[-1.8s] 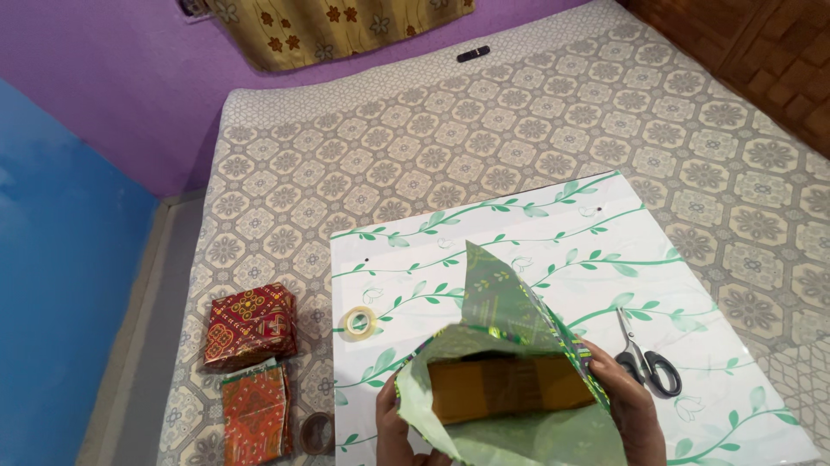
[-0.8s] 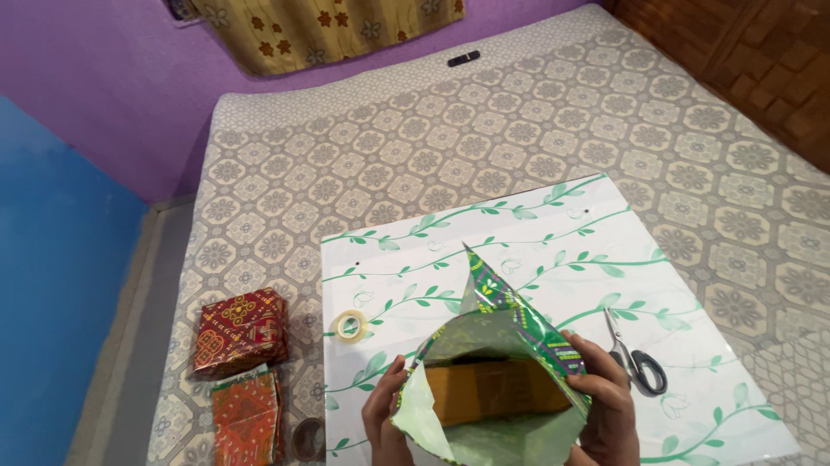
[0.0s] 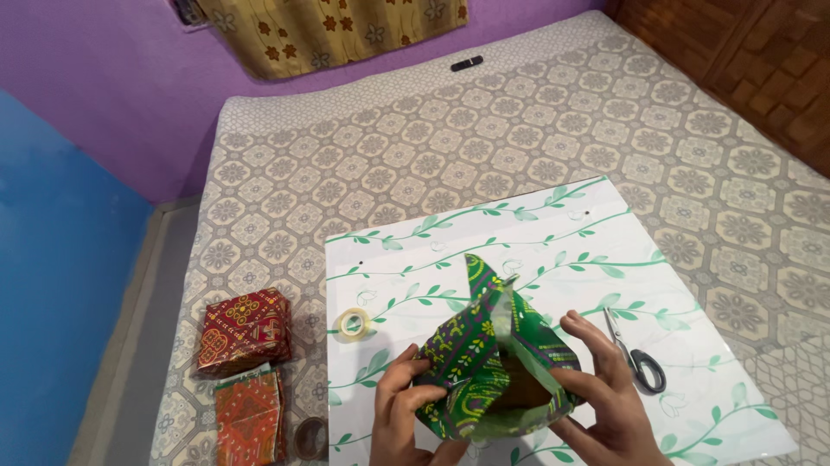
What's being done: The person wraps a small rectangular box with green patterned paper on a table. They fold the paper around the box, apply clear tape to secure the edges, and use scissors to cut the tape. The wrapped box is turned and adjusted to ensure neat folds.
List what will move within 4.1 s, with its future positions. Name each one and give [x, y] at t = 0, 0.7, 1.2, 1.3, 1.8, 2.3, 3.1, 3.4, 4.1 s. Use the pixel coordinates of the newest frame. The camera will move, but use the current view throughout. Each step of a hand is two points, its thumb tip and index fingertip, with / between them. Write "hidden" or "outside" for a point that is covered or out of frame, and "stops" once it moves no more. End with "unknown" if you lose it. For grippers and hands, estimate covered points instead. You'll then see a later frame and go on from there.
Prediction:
box wrapped in green patterned paper: [493, 366] [498, 350] [549, 322] [593, 303] [519, 222] [460, 229] [504, 339] [505, 352] [489, 373]
black-handled scissors: [629, 355] [629, 355] [623, 356] [621, 356] [616, 357] [676, 362] [667, 373] stops
left hand: [471, 426]/[435, 391] [467, 415]/[444, 369] [507, 368]/[469, 270] [528, 343]/[508, 255] [491, 269]/[475, 201] [435, 274]/[411, 212] [438, 369]/[416, 314] [420, 338]/[422, 315] [426, 404]/[410, 357]
right hand: [544, 411]/[545, 376] [540, 393]/[545, 342] [598, 385]/[648, 290] [658, 366]/[711, 279] [603, 380]/[638, 341] [679, 374]/[678, 346] [598, 402]/[608, 319] [591, 396]/[596, 339] [656, 372]/[624, 277]

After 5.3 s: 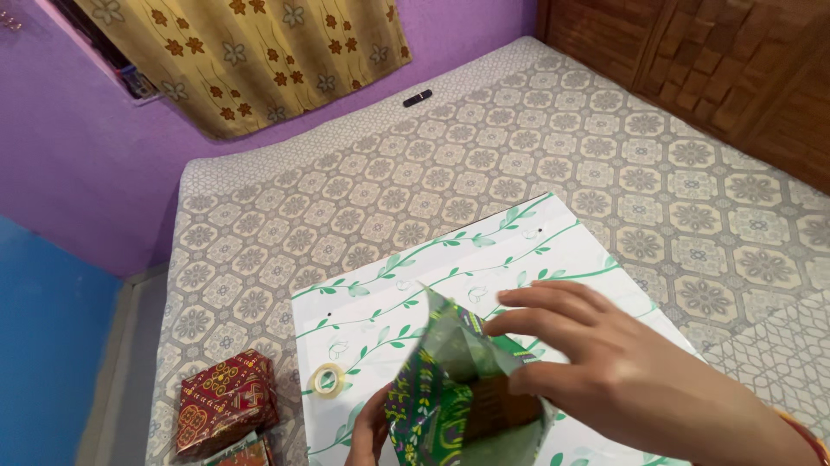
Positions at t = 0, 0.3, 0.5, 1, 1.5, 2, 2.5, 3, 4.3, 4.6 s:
box wrapped in green patterned paper: [467, 395] [470, 395] [478, 395] [489, 403] [523, 428] [545, 429] [566, 396] [545, 404] [503, 408] [480, 351]
left hand: [419, 452]/[394, 381] [419, 446]/[401, 376] [414, 441]/[402, 374] [461, 402]/[450, 293] [475, 328]/[471, 332] [496, 325]/[489, 333] [516, 430]/[537, 401] [417, 395]/[417, 376] [460, 311]/[454, 306] [319, 316]/[332, 297]
right hand: [538, 399]/[524, 386] [586, 441]/[571, 411] [613, 406]/[610, 321] [520, 431]/[508, 367] [559, 435]/[550, 372] [576, 438]/[575, 370] [582, 436]/[581, 371] [591, 431]/[581, 372] [561, 429]/[550, 369] [545, 383]/[533, 321]

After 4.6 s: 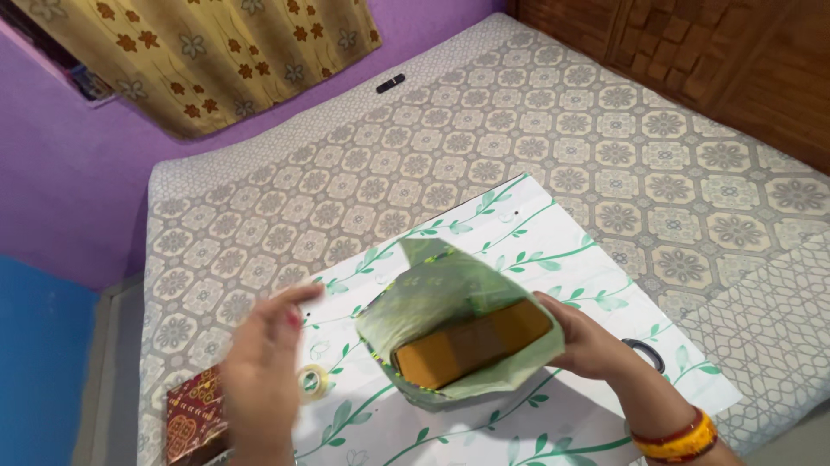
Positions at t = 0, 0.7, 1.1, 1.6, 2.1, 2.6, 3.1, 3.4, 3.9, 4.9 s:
box wrapped in green patterned paper: [464, 337] [460, 354] [462, 359] [470, 347] [464, 352] [463, 358] [461, 353] [458, 351] [456, 346] [449, 342]
left hand: [295, 316]/[309, 295] [424, 417]/[378, 369] [421, 419]/[376, 372] [428, 416]/[375, 374] [438, 419]/[387, 394] [445, 420]/[403, 386] [441, 415]/[416, 390] [431, 407]/[415, 388] [433, 391]/[411, 381] [417, 375]/[370, 330]
right hand: [530, 362]/[514, 303] [536, 361]/[526, 296] [536, 313]/[488, 331] [587, 320]/[578, 273] [526, 376]/[542, 319] [517, 375]/[518, 328] [513, 377]/[504, 345] [507, 367]/[500, 346] [493, 345]/[485, 319] [479, 343]/[484, 292]

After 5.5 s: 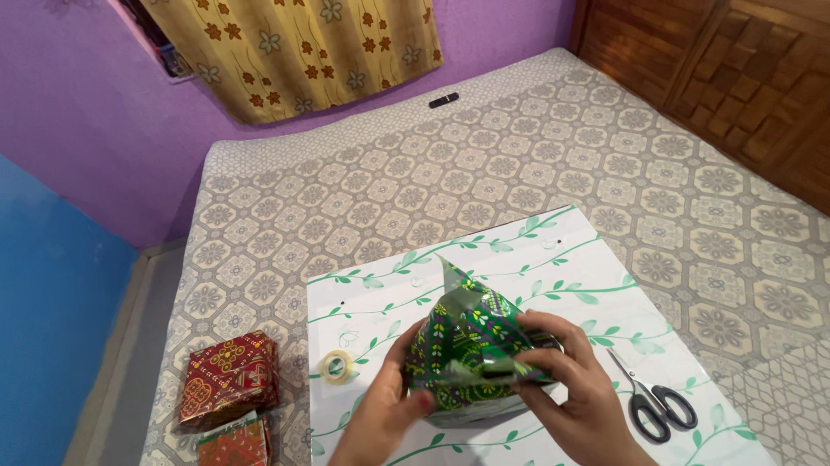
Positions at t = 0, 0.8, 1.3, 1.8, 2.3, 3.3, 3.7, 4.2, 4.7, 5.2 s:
box wrapped in green patterned paper: [477, 353] [476, 363] [470, 361] [477, 362] [474, 365] [475, 373] [474, 368] [481, 356] [477, 365] [480, 351]
left hand: [436, 387]/[426, 326] [413, 327]/[446, 304] [452, 310]/[456, 229] [448, 301]/[449, 253] [444, 302]/[444, 258] [445, 292]/[456, 273] [456, 290]/[457, 278] [345, 312]/[351, 287] [459, 432]/[409, 389] [455, 408]/[433, 387]
right hand: [514, 387]/[516, 359] [528, 456]/[496, 360] outside/[487, 369] [483, 275]/[464, 263] [493, 278]/[479, 254] [510, 333]/[495, 328] [511, 299]/[490, 263] [626, 311]/[588, 289] [559, 424]/[542, 351] [535, 390]/[524, 360]

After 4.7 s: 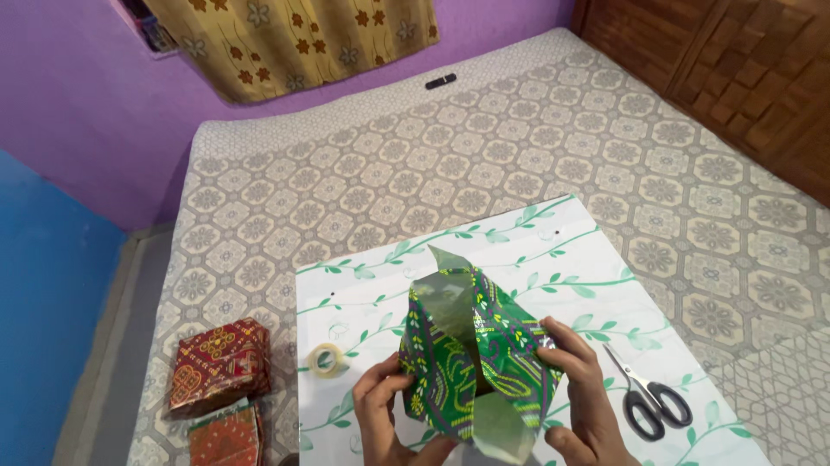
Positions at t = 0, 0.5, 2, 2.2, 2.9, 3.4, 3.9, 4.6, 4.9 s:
left hand: [455, 427]/[404, 384] [450, 405]/[429, 384] [453, 365]/[425, 284] [466, 346]/[445, 274] [461, 322]/[458, 300] [462, 325]/[459, 302] [464, 311]/[464, 318] [435, 429]/[399, 346] [450, 412]/[441, 391]
right hand: [557, 427]/[541, 350] [533, 391]/[523, 359] [518, 376]/[516, 361] [521, 379]/[518, 363] [527, 395]/[511, 377] [506, 419]/[470, 347] [501, 409]/[479, 389] [544, 398]/[540, 332] [535, 392]/[528, 377]

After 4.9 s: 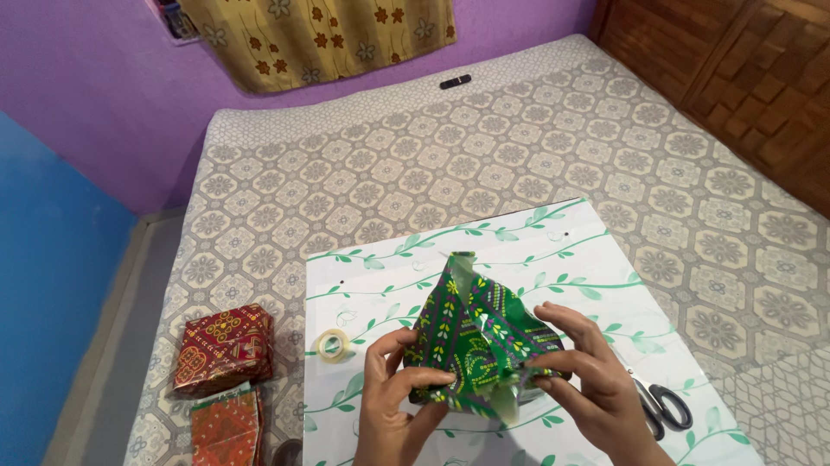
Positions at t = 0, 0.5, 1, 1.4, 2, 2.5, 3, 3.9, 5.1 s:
box wrapped in green patterned paper: [482, 343] [477, 337] [479, 338] [476, 332] [477, 337] [482, 347] [485, 363] [504, 372] [486, 364]
black-handled scissors: [650, 396] [650, 396] [650, 396] [650, 396] [650, 396] [650, 396] [650, 396] [650, 396] [626, 383]
left hand: [455, 401]/[447, 379] [436, 366]/[435, 370] [440, 360]/[432, 355] [436, 351]/[431, 344] [448, 317]/[455, 308] [446, 286]/[449, 274] [453, 293]/[455, 278] [435, 390]/[423, 330] [351, 348]/[321, 311]
right hand: [540, 385]/[534, 370] [530, 359]/[537, 344] [518, 343]/[516, 312] [515, 336]/[520, 327] [531, 366]/[522, 334] [481, 291]/[487, 259] [500, 277]/[486, 271] [554, 387]/[552, 329] [614, 375]/[624, 352]

